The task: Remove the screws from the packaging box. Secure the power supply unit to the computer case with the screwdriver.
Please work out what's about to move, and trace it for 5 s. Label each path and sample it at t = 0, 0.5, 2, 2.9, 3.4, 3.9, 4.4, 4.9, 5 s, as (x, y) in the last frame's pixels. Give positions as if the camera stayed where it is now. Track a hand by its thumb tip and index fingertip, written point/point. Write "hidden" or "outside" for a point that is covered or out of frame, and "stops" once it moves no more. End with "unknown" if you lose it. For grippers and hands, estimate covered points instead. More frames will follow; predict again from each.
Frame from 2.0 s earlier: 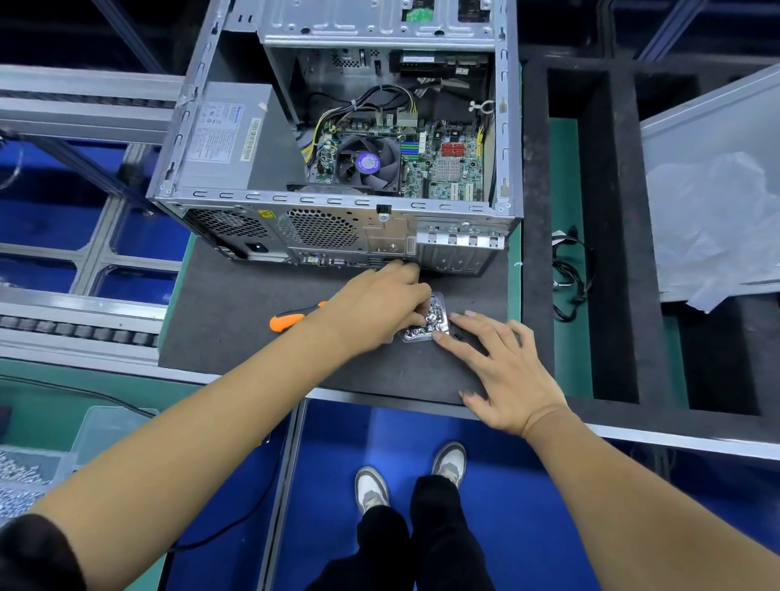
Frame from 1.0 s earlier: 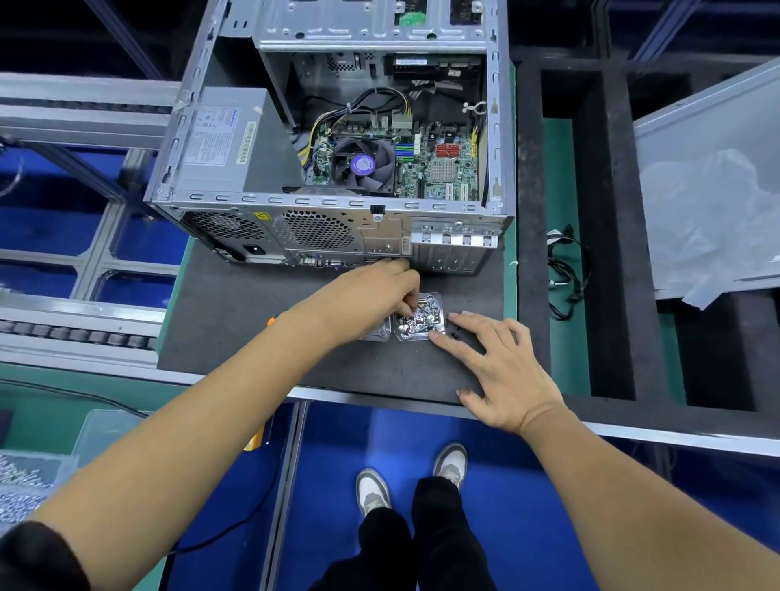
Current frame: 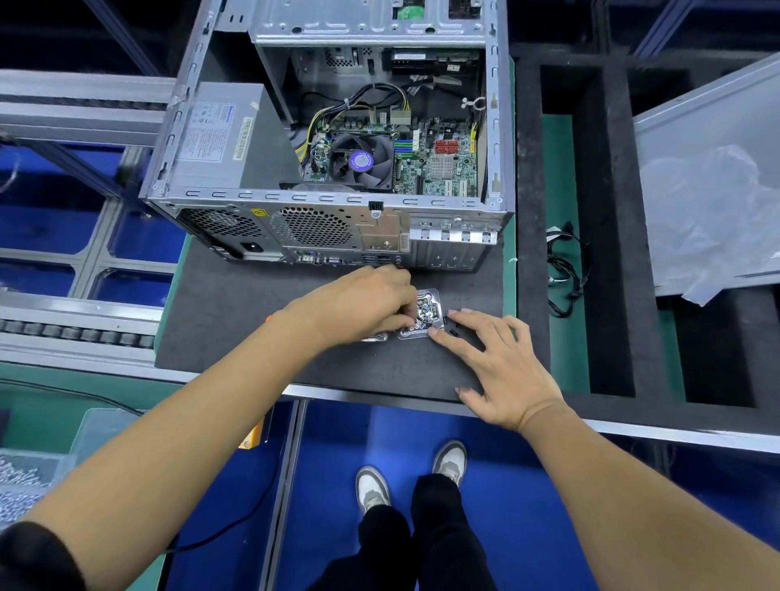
small clear plastic screw box: (423, 313) (423, 313) (426, 314) (566, 244) (554, 239) (528, 234) stops
left hand: (414, 321)/(408, 315) (435, 310)/(443, 306) (424, 339)/(422, 272) (537, 261)/(540, 226) (530, 267)/(526, 212) (417, 341)/(399, 321) (448, 327)/(433, 324) (256, 292)/(264, 288) (217, 307)/(216, 301)
right hand: (460, 389)/(436, 328) (462, 383)/(472, 335) (467, 381)/(472, 332) (574, 260)/(572, 244) (571, 250)/(568, 230) (496, 328)/(498, 318) (481, 342)/(485, 327) (330, 362)/(304, 312) (277, 364)/(256, 308)

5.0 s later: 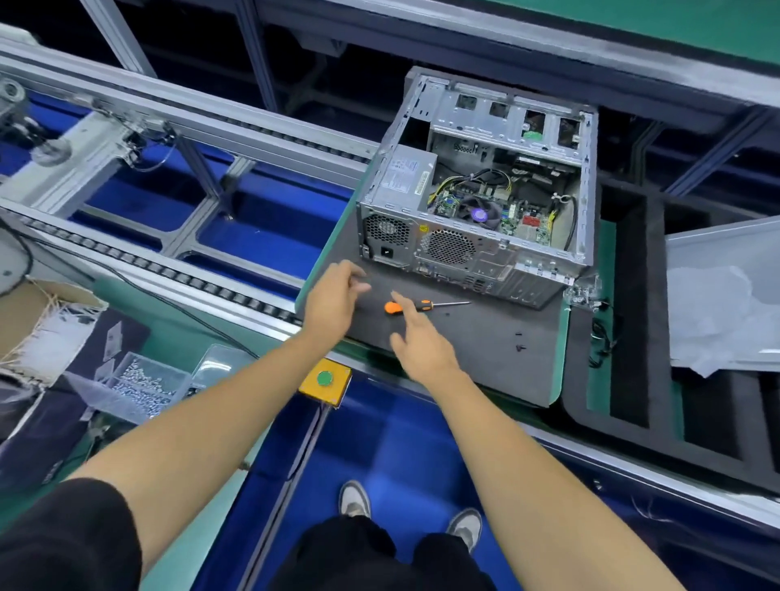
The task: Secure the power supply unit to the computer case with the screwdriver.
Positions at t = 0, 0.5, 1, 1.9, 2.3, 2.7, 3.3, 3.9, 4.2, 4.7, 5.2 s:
orange and black screwdriver: (425, 305) (426, 315) (392, 317) (448, 314) (449, 318) (466, 316) (469, 317) (472, 314) (470, 313) (472, 311) (475, 304)
small black screw: hidden hidden (358, 279) (422, 274) (451, 268) (478, 255) (480, 257) (480, 257) (480, 255) (480, 252) (483, 244)
left hand: (363, 285)/(361, 281) (373, 308)/(366, 308) (351, 268)/(357, 272) (418, 261)/(428, 270) (454, 259)/(461, 271) (449, 227)/(440, 244) (484, 220)/(465, 233) (484, 215)/(465, 229) (480, 220)/(467, 227) (478, 219)/(456, 227) (494, 223)/(465, 231)
right hand: (395, 334)/(392, 292) (408, 315)/(417, 318) (406, 343)/(404, 328) (475, 348)/(474, 337) (444, 347)/(448, 348) (454, 338)/(466, 350) (457, 340)/(467, 350) (461, 336)/(470, 343) (461, 334)/(471, 342) (462, 332)/(473, 340) (465, 323)/(478, 332)

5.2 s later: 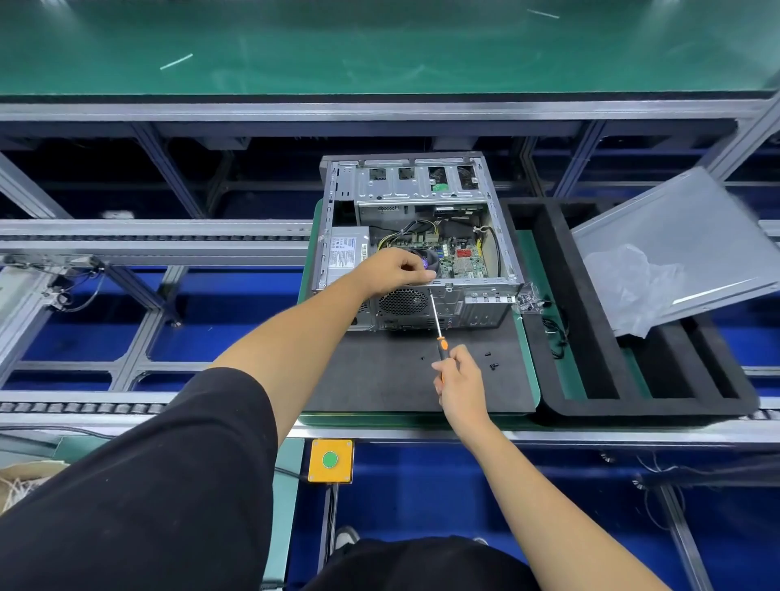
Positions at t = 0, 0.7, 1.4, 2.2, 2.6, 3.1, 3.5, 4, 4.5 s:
left hand: (435, 273)/(413, 286) (429, 302)/(424, 280) (428, 302)/(423, 280) (428, 276)/(414, 285) stops
right hand: (441, 366)/(454, 371) (440, 365)/(450, 371) (439, 359)/(447, 366) (431, 348)/(428, 357) (434, 348)/(429, 356) (434, 351)/(424, 353) (423, 351)/(422, 355) (433, 349)/(433, 357) (438, 348)/(443, 355)

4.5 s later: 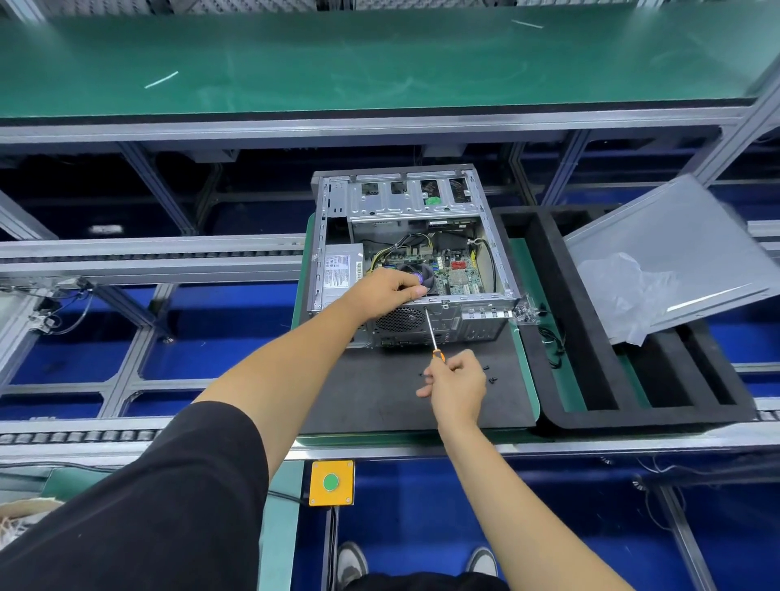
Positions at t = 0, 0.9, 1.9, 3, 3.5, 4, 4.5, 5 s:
right hand: (438, 368)/(442, 374) (425, 368)/(425, 368) (426, 361)/(435, 365) (427, 366)/(437, 369) (434, 359)/(443, 363) (432, 355)/(431, 360) (416, 358)/(419, 360) (426, 361)/(429, 368)

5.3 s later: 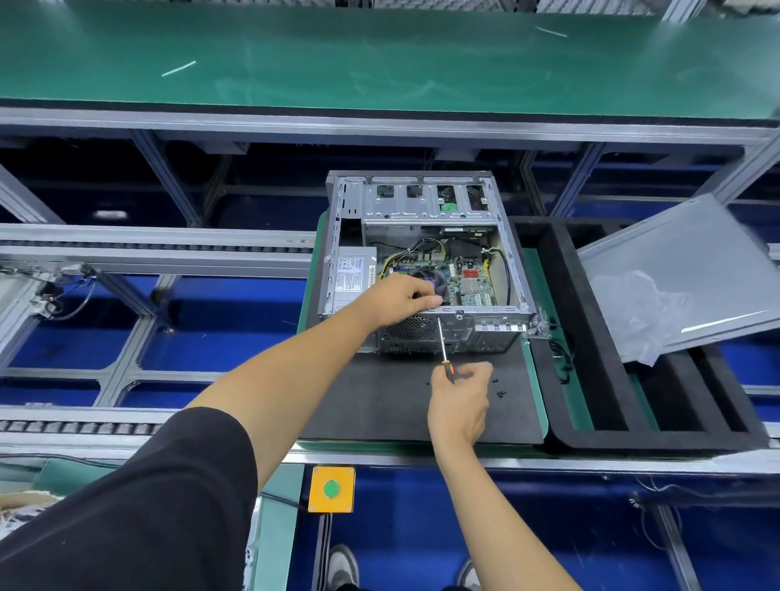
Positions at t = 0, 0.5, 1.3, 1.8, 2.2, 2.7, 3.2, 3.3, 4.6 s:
orange and black screwdriver: (447, 364) (443, 365) (449, 365) (443, 365) (506, 399) (542, 415) (505, 411) (488, 411) (407, 375)
small black screw: (495, 381) (495, 381) (495, 381) (495, 381) (500, 380) (507, 378) (486, 371) (461, 369) (391, 331)
left hand: (437, 299)/(417, 308) (437, 299)/(417, 309) (438, 298)/(413, 307) (438, 297)/(416, 307) (446, 356)/(447, 345) (503, 381)/(499, 372) (473, 376)/(474, 376) (448, 376)/(452, 376) (385, 323)/(396, 331)
right hand: (446, 369)/(454, 375) (441, 376)/(437, 382) (446, 375)/(460, 379) (431, 383)/(445, 385) (500, 421)/(514, 423) (538, 433)/(551, 438) (506, 432)/(521, 433) (490, 429)/(506, 430) (407, 391)/(415, 394)

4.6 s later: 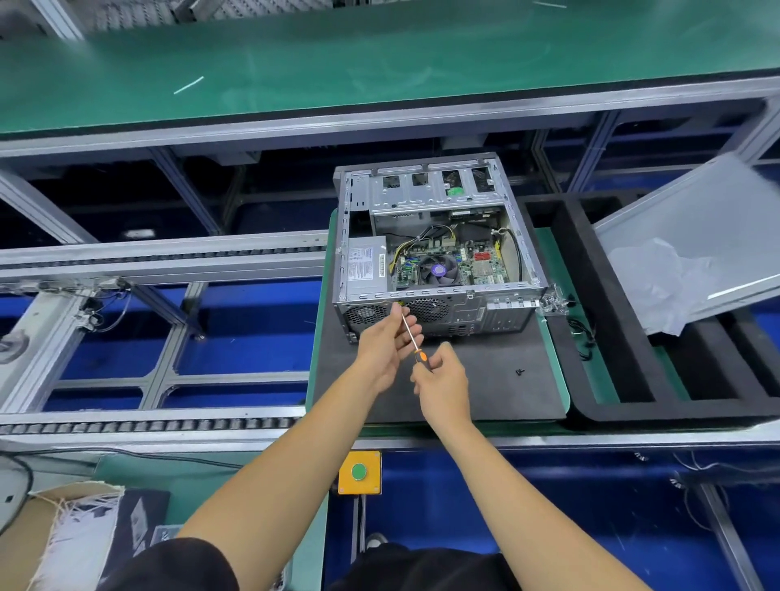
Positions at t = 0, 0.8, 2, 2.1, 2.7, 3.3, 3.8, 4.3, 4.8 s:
orange and black screwdriver: (422, 356) (416, 352) (412, 349) stops
left hand: (397, 308)/(410, 315) (399, 303)/(411, 311) (396, 280)/(393, 293) (396, 282)/(395, 294) (396, 281)/(392, 295) (399, 308)/(402, 287) stops
right hand: (423, 371)/(431, 374) (417, 366)/(424, 369) (419, 361)/(408, 367) (413, 360)/(411, 366) (414, 360)/(413, 369) (417, 363)/(408, 367) (416, 362)/(408, 368) (415, 355)/(407, 363) (406, 357)/(397, 364)

